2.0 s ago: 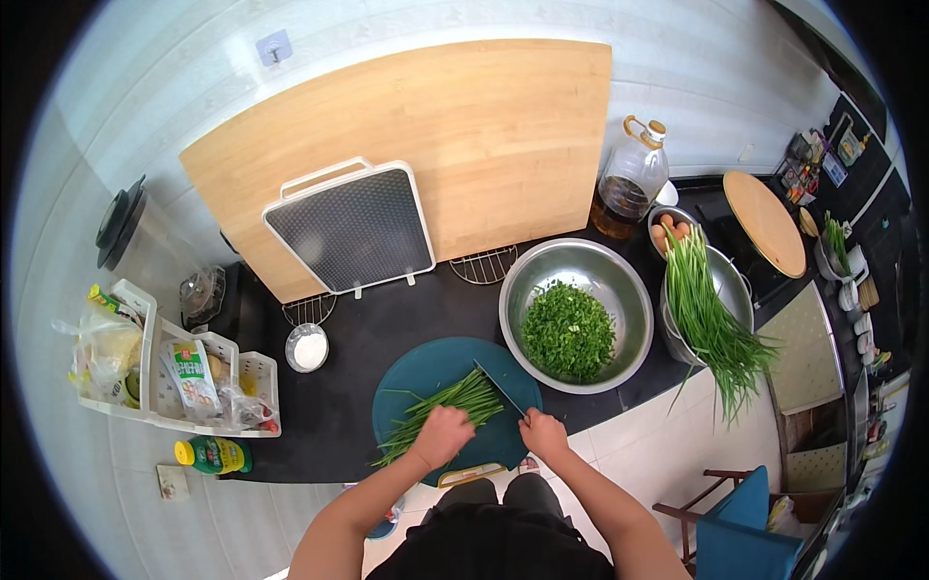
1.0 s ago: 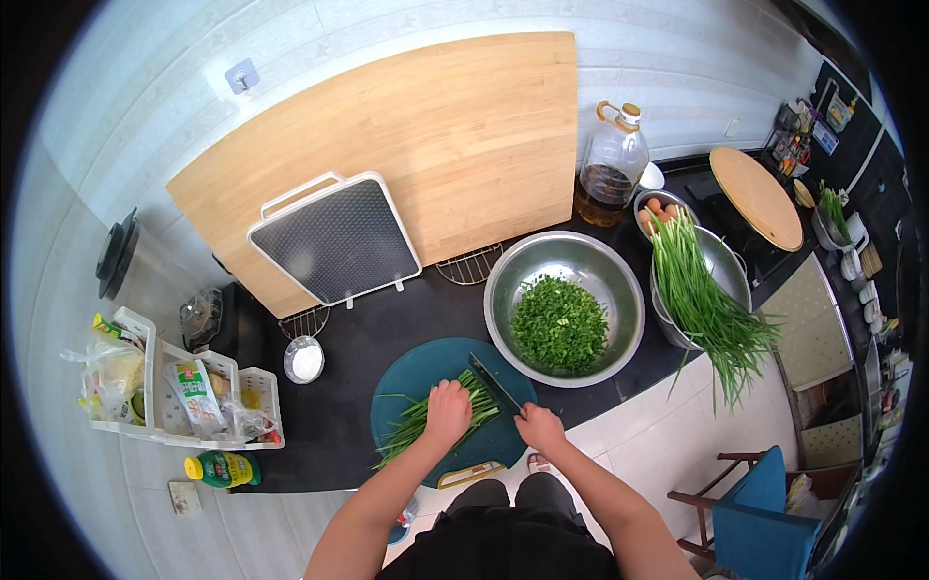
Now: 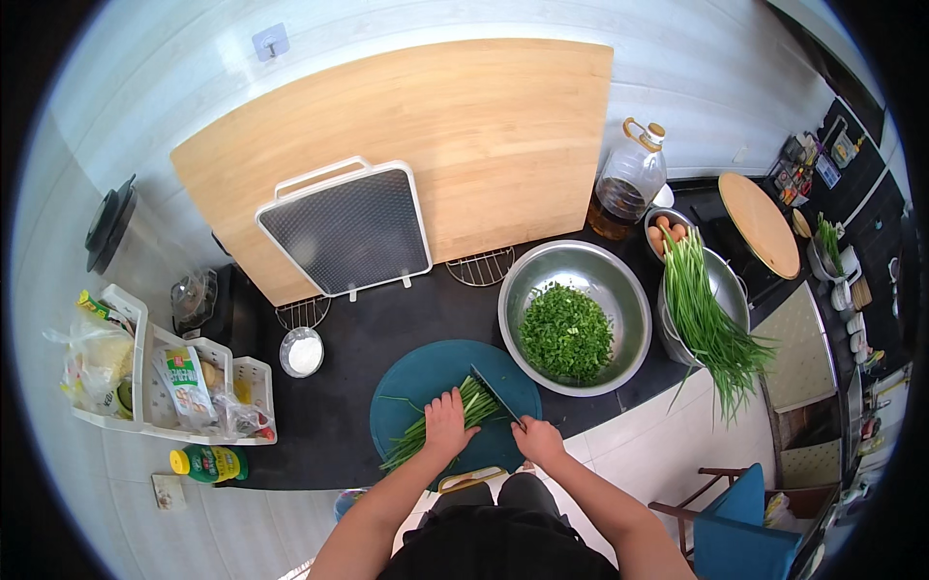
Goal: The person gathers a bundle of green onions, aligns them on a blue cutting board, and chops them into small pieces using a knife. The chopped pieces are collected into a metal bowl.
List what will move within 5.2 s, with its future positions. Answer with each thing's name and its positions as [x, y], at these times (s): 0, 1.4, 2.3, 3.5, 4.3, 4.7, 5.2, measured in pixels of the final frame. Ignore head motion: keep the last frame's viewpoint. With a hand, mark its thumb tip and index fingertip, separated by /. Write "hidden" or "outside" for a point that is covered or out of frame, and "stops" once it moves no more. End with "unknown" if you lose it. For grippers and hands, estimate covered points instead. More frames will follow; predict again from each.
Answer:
kitchen knife: [498, 397] [461, 389] [487, 396] [484, 371] [473, 400] [442, 385] [478, 372]
right hand: [514, 426]/[521, 426] [489, 414]/[495, 417] [506, 416]/[521, 426] [500, 395]/[516, 406] [493, 419]/[511, 428] [468, 405]/[481, 411] [496, 397]/[513, 406]

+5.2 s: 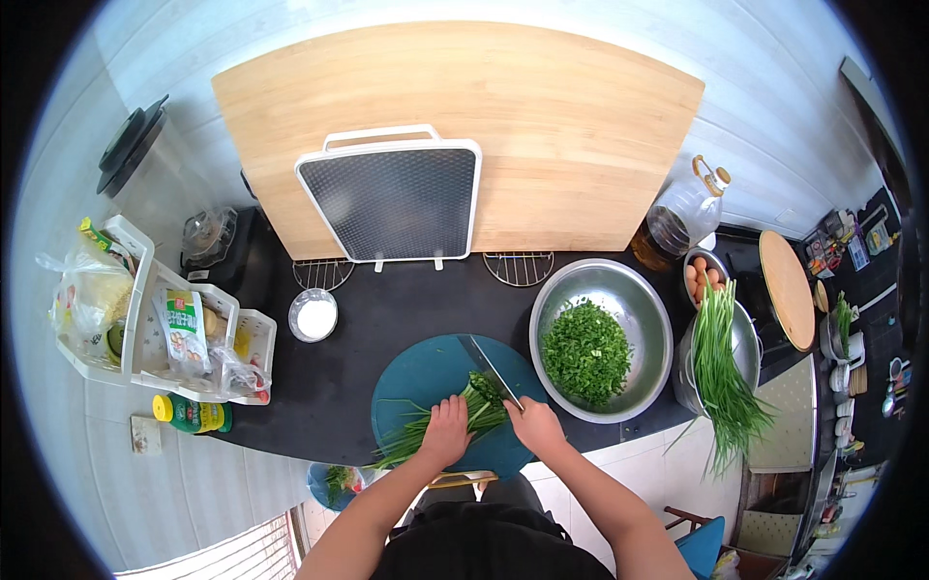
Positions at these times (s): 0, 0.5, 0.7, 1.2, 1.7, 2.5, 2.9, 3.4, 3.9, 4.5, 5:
kitchen knife: [493, 374] [489, 404] [480, 401] [507, 397] [492, 407] [487, 379] [485, 407] [456, 387] [489, 375] [470, 400] [497, 397]
right hand: [506, 404]/[520, 416] [506, 431]/[516, 441] [497, 429]/[506, 433] [515, 425]/[528, 437] [505, 432]/[517, 443] [497, 410]/[508, 422] [502, 432]/[516, 443] [478, 412]/[487, 419] [500, 407]/[510, 417] [489, 431]/[498, 438] [506, 422]/[520, 430]

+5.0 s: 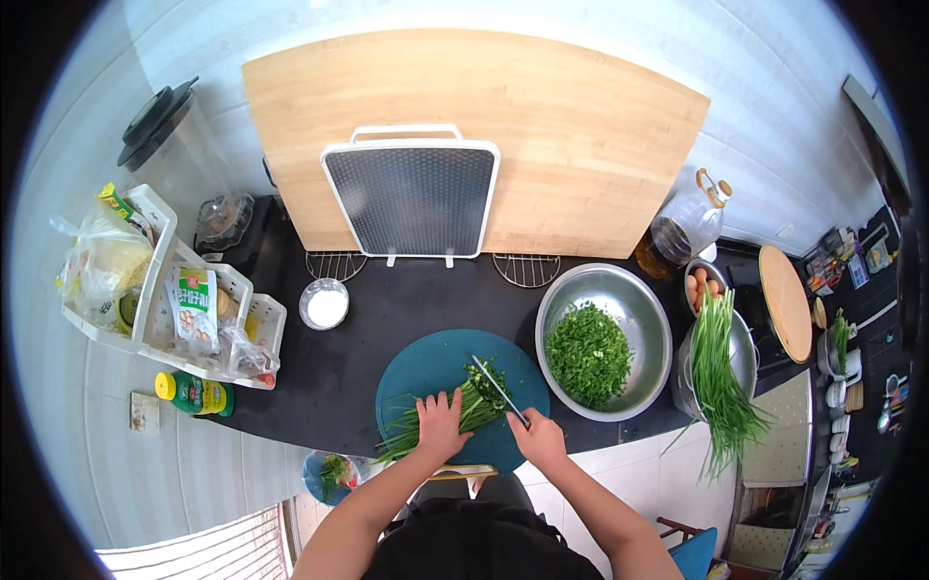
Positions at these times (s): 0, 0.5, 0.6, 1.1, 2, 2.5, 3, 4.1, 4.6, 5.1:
kitchen knife: [501, 391] [484, 405] [479, 401] [454, 383] [484, 402] [485, 384] [485, 404] [462, 388] [476, 364] [483, 403]
right hand: [509, 416]/[522, 425] [498, 428]/[513, 439] [494, 425]/[509, 436] [472, 404]/[483, 413] [497, 430]/[507, 439] [497, 412]/[508, 422] [500, 431]/[513, 440] [481, 413]/[491, 420] [486, 397]/[495, 404] [494, 433]/[503, 440]

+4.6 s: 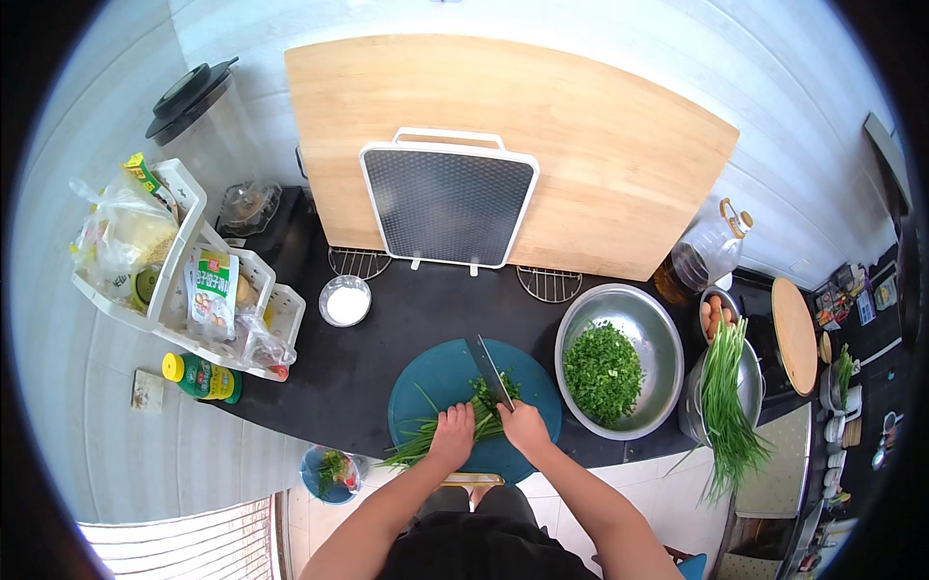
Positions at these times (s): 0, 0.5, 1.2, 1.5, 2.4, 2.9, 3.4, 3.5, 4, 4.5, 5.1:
kitchen knife: [492, 374] [495, 413] [502, 412] [496, 417] [478, 376] [495, 416] [483, 392] [492, 398] [482, 415] [457, 397] [495, 398]
right hand: [500, 407]/[508, 415] [503, 443]/[511, 451] [514, 442]/[527, 454] [506, 442]/[518, 454] [485, 407]/[493, 414] [506, 447]/[516, 459] [493, 424]/[500, 434] [501, 428]/[508, 438] [498, 442]/[509, 452] [478, 421]/[486, 428] [508, 429]/[521, 440]

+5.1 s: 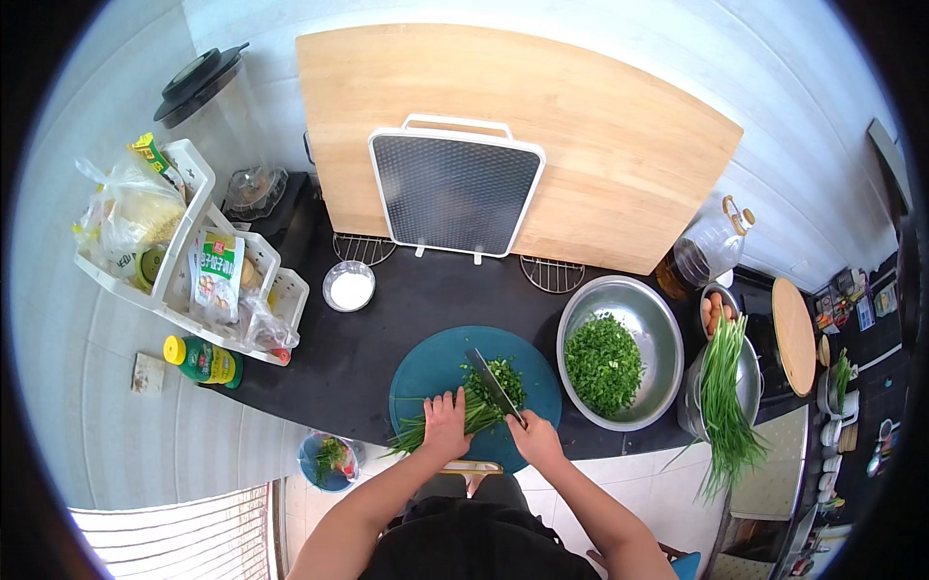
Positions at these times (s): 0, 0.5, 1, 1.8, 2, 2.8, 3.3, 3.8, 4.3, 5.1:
kitchen knife: [496, 386] [486, 402] [457, 381] [490, 404] [484, 404] [484, 402] [466, 395] [467, 366] [491, 398] [467, 392]
right hand: [509, 416]/[521, 429] [500, 428]/[513, 440] [475, 408]/[486, 418] [502, 433]/[512, 445] [496, 431]/[504, 441] [498, 430]/[510, 441] [486, 424]/[493, 432] [475, 397]/[482, 405] [504, 430]/[513, 438] [480, 423]/[487, 430]

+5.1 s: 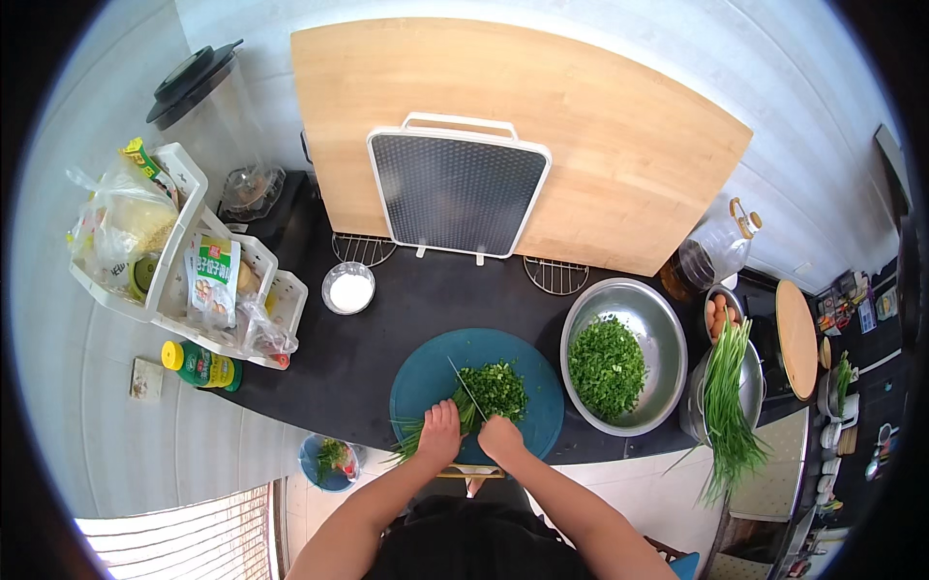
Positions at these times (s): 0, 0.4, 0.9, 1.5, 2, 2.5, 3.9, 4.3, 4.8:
kitchen knife: [469, 394] [485, 398] [470, 399] [480, 375] [479, 404] [454, 386] [514, 395] [503, 402] [478, 414]
left hand: [463, 434]/[449, 400] [462, 431]/[448, 398] [459, 430]/[452, 401] [461, 432]/[453, 399] [464, 429]/[453, 396] [457, 428]/[453, 401] [443, 388]/[439, 387] [446, 411]/[431, 391] [464, 435]/[445, 398]
right hand: [481, 426]/[488, 432] [497, 428]/[506, 435] [493, 431]/[498, 435] [489, 411]/[501, 419] [494, 430]/[508, 442] [472, 413]/[484, 424] [519, 431]/[526, 440] [511, 436]/[522, 445] [493, 443]/[506, 448]

